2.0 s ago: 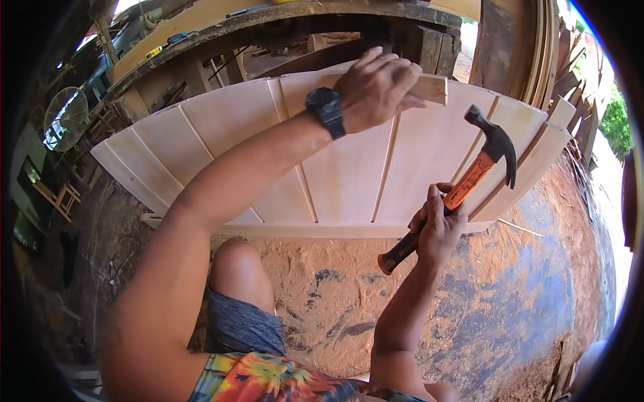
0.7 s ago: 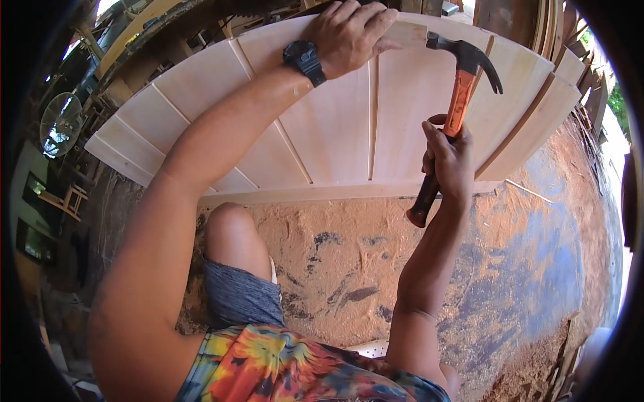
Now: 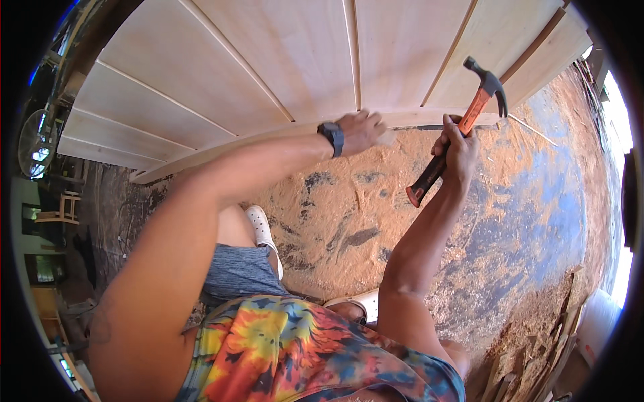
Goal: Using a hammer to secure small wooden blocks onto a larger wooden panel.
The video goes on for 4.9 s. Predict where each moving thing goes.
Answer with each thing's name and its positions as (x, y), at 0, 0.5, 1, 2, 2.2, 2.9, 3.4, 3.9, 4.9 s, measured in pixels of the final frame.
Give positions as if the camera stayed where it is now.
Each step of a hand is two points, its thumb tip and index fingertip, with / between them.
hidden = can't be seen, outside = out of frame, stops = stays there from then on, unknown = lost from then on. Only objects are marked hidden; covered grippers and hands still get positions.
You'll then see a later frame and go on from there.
orange and black claw hammer: (462, 131) (447, 161) (443, 151) (421, 156) (412, 160) (431, 166) (435, 168) (417, 159) (456, 176)
small wooden block: (383, 138) (356, 159) (357, 157) (373, 115) (374, 114) (372, 113) (375, 112) (377, 107) (377, 105)
left hand: (377, 133)/(381, 122) (362, 165)/(350, 158) (356, 157)/(353, 153) (375, 111)/(376, 113) (376, 110)/(377, 115) (376, 110)/(377, 116) (378, 109)/(378, 115) (379, 104)/(379, 109) (379, 104)/(380, 109)
right hand: (448, 116)/(449, 119) (437, 146)/(438, 149) (432, 136)/(433, 141) (409, 146)/(411, 151) (398, 154)/(401, 157) (420, 159)/(424, 158) (418, 164)/(421, 164) (403, 155)/(405, 156) (444, 158)/(445, 158)

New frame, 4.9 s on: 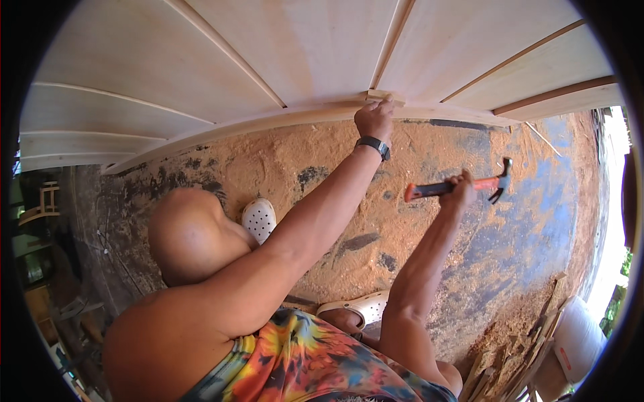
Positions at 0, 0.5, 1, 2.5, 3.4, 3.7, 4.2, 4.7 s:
orange and black claw hammer: (463, 186) (442, 175) (459, 180) (458, 184) (329, 180) (307, 201) (259, 212) (251, 234)
small wooden block: (385, 97) (383, 97) (377, 98) (408, 147) (234, 219) (211, 209) (205, 185) (255, 126)
left hand: (389, 97)/(388, 102) (388, 96)/(386, 101) (384, 96)/(383, 100) (417, 151)/(412, 150) (230, 236)/(220, 222) (208, 223)/(204, 220) (200, 186)/(207, 181) (258, 127)/(260, 127)
right hand: (453, 165)/(453, 164) (428, 157)/(429, 155) (450, 167)/(454, 163) (452, 169)/(451, 172) (307, 170)/(309, 173) (289, 194)/(293, 200) (248, 211)/(255, 213) (241, 232)/(247, 240)

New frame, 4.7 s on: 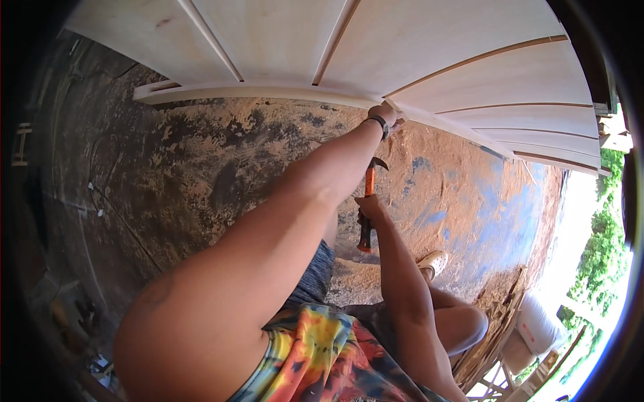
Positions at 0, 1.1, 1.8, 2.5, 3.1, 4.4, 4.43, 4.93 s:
orange and black claw hammer: (368, 199) (411, 160) (433, 174) (412, 166) (406, 164) (383, 168) (385, 169) (356, 165)
small wooden block: (394, 110) (394, 100) (387, 98) (387, 99) (373, 91) (363, 125) (363, 125) (333, 88)
left hand: (401, 113)/(397, 112) (398, 99)/(388, 107) (397, 100)/(388, 107) (392, 99)/(386, 106) (380, 92)/(376, 98) (363, 120)/(356, 116) (366, 121)/(357, 117) (338, 89)/(337, 87)
right hand: (356, 197)/(359, 204) (401, 156)/(402, 158) (424, 164)/(424, 166) (399, 165)/(403, 165) (396, 162)/(400, 161) (369, 169)/(374, 171) (372, 169)/(377, 171) (344, 160)/(349, 164)

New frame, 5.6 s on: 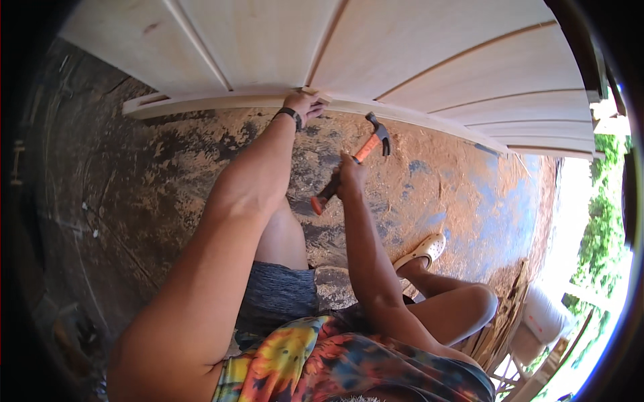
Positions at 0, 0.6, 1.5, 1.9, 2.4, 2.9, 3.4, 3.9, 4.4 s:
orange and black claw hammer: (354, 163) (359, 171) (372, 154) (397, 148) (439, 144) (466, 154) (478, 115) (464, 61) (439, 57)
small wooden block: (315, 94) (331, 125) (330, 148) (379, 184) (492, 80) outside outside outside outside
left hand: (318, 93)/(319, 95) (333, 122)/(330, 127) (329, 161)/(316, 160) (386, 188)/(371, 191) (499, 85)/(485, 86) outside outside outside outside
right hand: (340, 153)/(342, 161) (346, 165)/(349, 167) (361, 157)/(365, 160) (387, 153)/(377, 150) (429, 143)/(431, 153) (456, 159)/(454, 161) (451, 133)/(451, 142) (422, 73)/(433, 90) (400, 71)/(414, 89)

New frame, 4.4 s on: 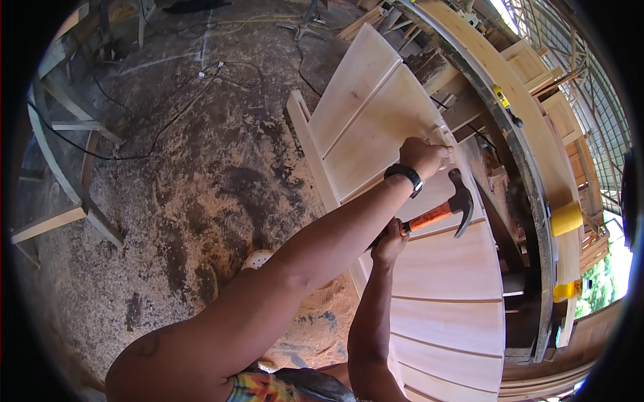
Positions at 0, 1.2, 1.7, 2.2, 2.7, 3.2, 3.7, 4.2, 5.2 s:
orange and black claw hammer: (415, 224) (428, 296) (438, 311) (437, 294) (436, 287) (426, 311) (344, 327) (336, 316) (339, 312)
small wooden block: (443, 148) (477, 237) (477, 234) (475, 232) (478, 228) (462, 236) (354, 256) stops
left hand: (447, 149)/(439, 155) (486, 236)/(473, 244) (484, 236)/(473, 238) (482, 232)/(472, 234) (482, 231)/(472, 233) (470, 238)/(458, 240) (357, 261)/(351, 261) (360, 256)/(358, 257) (357, 258)/(352, 261)
right hand: (392, 213)/(389, 227) (410, 283)/(404, 293) (431, 293)/(419, 297) (421, 285)/(410, 295) (416, 279)/(408, 288) (408, 304)/(402, 309) (340, 315)/(339, 320) (338, 306)/(334, 307) (354, 308)/(344, 304)

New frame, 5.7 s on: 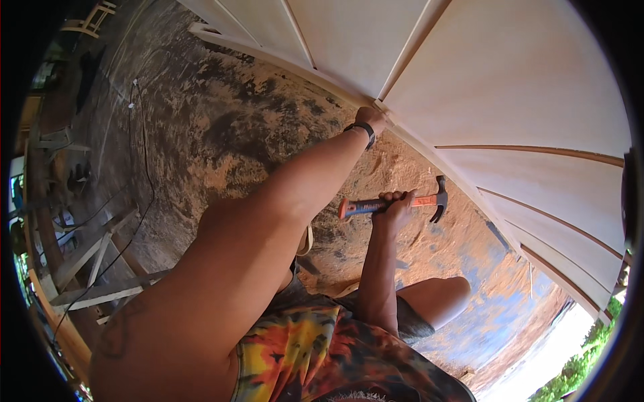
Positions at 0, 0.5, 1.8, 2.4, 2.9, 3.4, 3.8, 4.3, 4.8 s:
orange and black claw hammer: (397, 203) (390, 193) (426, 233) (426, 217) (423, 214) (441, 234) (426, 220) (444, 241) (455, 253)
small wooden block: (383, 112) (389, 116) (439, 158) (441, 156) (440, 154) (443, 154) (442, 156) (450, 170) (477, 199)
left hand: (386, 113)/(383, 118) (391, 115)/(390, 118) (442, 154)/(440, 158) (444, 153)/(439, 157) (443, 151)/(438, 155) (447, 152)/(442, 153) (445, 153)/(442, 158) (454, 167)/(450, 170) (480, 203)/(478, 201)
right hand: (416, 190)/(404, 194) (399, 174)/(389, 185) (417, 225)/(412, 231) (422, 207)/(417, 211) (415, 205)/(411, 211) (438, 223)/(435, 226) (417, 213)/(415, 215) (440, 229)/(438, 232) (456, 240)/(452, 242)

